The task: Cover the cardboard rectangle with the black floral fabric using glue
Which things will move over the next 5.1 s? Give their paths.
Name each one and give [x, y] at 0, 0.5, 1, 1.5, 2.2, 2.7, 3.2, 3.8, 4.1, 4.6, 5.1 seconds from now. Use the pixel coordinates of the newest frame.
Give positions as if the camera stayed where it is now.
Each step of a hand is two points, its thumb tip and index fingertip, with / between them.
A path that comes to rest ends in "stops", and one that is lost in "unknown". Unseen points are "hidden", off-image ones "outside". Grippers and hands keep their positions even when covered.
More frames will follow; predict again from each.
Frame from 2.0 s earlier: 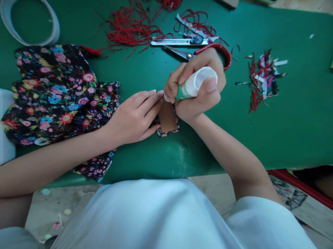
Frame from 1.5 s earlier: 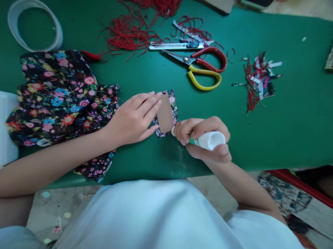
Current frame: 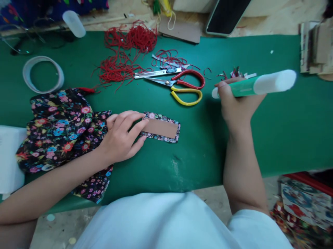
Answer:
green and white glue tube: [250, 86] [238, 82] stops
cardboard rectangle with black floral fabric backing: [161, 128] [159, 128] [160, 128] [161, 129] [154, 148] [150, 149] stops
left hand: [142, 134]/[148, 121] [145, 132]/[149, 110] [141, 127]/[145, 115] [142, 127]/[144, 115] [144, 130]/[147, 124] [144, 133]/[149, 129] [143, 132]/[151, 133] [143, 132]/[148, 130] stops
right hand: [220, 82]/[220, 86] [207, 90]/[222, 96] [192, 112]/[206, 110] [167, 133]/[176, 125] [157, 147]/[160, 140] [157, 131]/[157, 136] [155, 133]/[156, 135] [157, 131]/[158, 135] [155, 133]/[155, 137] [151, 133]/[154, 136] [155, 133]/[152, 136]

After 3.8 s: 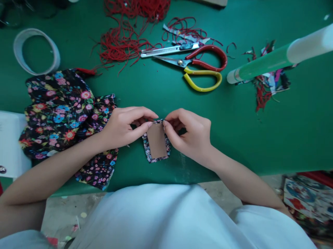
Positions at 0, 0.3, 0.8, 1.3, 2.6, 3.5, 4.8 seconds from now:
cardboard rectangle with black floral fabric backing: [157, 140] [156, 141] [156, 141] [155, 141] [154, 144] [156, 149] [173, 124]
left hand: [150, 122]/[156, 119] [150, 122]/[155, 120] [151, 121]/[155, 121] [151, 122]/[155, 122] [151, 122]/[147, 127] [152, 126]/[147, 135] [142, 107]/[143, 118]
right hand: [166, 121]/[166, 125] [163, 122]/[164, 128] [159, 123]/[162, 126] [163, 123]/[160, 126] [153, 129]/[157, 135] [154, 134]/[160, 144] [161, 128]/[163, 129]

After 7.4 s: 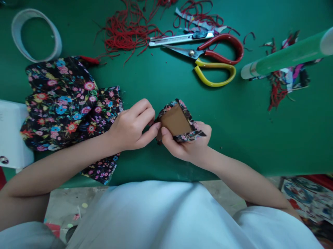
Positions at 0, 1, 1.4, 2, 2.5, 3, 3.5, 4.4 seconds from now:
cardboard rectangle with black floral fabric backing: [175, 122] [179, 113] [178, 110] [184, 106] [184, 105] [185, 104] [172, 96] [170, 96]
left hand: [157, 121]/[149, 126] [153, 118]/[146, 127] [156, 120]/[145, 128] [159, 120]/[146, 131] [161, 121]/[146, 133] [162, 123]/[145, 133] [158, 116]/[146, 127] [159, 114]/[148, 125]
right hand: [162, 126]/[173, 141] [165, 122]/[173, 136] [166, 121]/[172, 135] [176, 118]/[177, 133] [176, 118]/[178, 133] [173, 118]/[173, 129] [160, 123]/[165, 125] [163, 117]/[165, 122]

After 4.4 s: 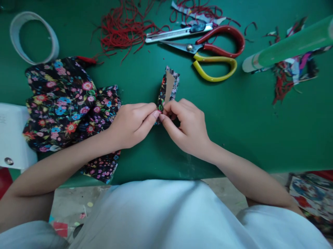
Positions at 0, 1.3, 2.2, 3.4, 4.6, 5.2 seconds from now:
cardboard rectangle with black floral fabric backing: [168, 93] [179, 92] [178, 99] [172, 106] [169, 114] [169, 113]
left hand: [158, 112]/[148, 123] [155, 107]/[142, 121] [156, 116]/[138, 128] [155, 116]/[142, 126] [154, 118]/[145, 133] [157, 114]/[147, 125]
right hand: [162, 115]/[165, 120] [160, 118]/[172, 134] [161, 124]/[171, 139] [159, 129]/[168, 143] [163, 127]/[160, 140] [159, 126]/[160, 138]

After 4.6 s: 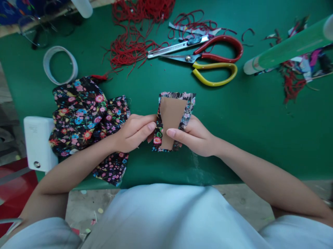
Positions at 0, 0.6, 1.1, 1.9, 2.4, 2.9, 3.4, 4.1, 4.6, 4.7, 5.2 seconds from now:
cardboard rectangle with black floral fabric backing: [172, 120] [171, 119] [171, 120] [169, 129] [169, 128] [169, 130] [169, 130] [168, 132] [164, 131] stops
left hand: [157, 124]/[150, 138] [160, 120]/[151, 131] [163, 121]/[146, 132] [160, 127]/[142, 137] [161, 125]/[146, 136] [157, 121]/[149, 135] [161, 123]/[145, 135] [155, 120]/[151, 134] [155, 112]/[146, 127] [155, 111]/[146, 127] [152, 114]/[146, 130]
right hand: [166, 132]/[165, 144] [162, 131]/[165, 142] [162, 131]/[163, 142] [165, 143]/[157, 147] [164, 140]/[162, 146] [167, 142]/[166, 144] [167, 128]/[175, 143] [166, 130]/[173, 143] [161, 129]/[173, 142] [159, 130]/[173, 141] [162, 129]/[174, 143]

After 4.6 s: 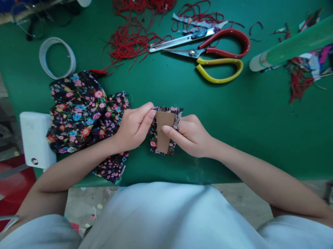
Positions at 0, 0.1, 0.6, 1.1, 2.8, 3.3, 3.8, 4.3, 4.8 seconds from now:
green and white glue tube: [302, 41] [302, 41] [302, 41] [302, 41] [302, 41] [332, 32] [261, 78] [214, 108] [222, 104]
cardboard rectangle with black floral fabric backing: [165, 129] [163, 129] [165, 130] [164, 129] [180, 113] stops
left hand: [157, 109]/[147, 125] [156, 108]/[147, 124] [153, 111]/[147, 127] [159, 114]/[145, 127] [166, 130]/[182, 122] [170, 141]/[185, 134] [169, 142]/[179, 133] [170, 143]/[176, 132] [170, 146]/[177, 132]

